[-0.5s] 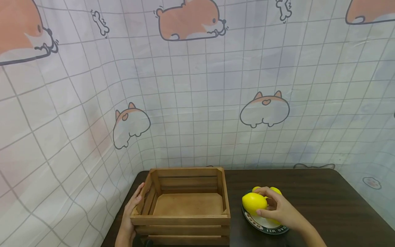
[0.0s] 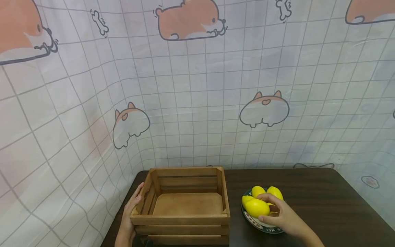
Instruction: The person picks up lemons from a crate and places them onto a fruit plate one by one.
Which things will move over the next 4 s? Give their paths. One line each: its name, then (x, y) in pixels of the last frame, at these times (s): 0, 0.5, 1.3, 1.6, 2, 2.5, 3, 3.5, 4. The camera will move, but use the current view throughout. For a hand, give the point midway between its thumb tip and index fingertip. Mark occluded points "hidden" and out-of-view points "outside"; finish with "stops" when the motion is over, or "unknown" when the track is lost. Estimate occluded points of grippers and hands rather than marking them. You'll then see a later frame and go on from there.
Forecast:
yellow lemon: (257, 209) (261, 215) (264, 225) (265, 225) (264, 224) stops
right hand: (255, 203) (258, 210) (259, 220) (259, 221) (259, 220) (261, 219) (261, 220) (261, 218) (269, 211)

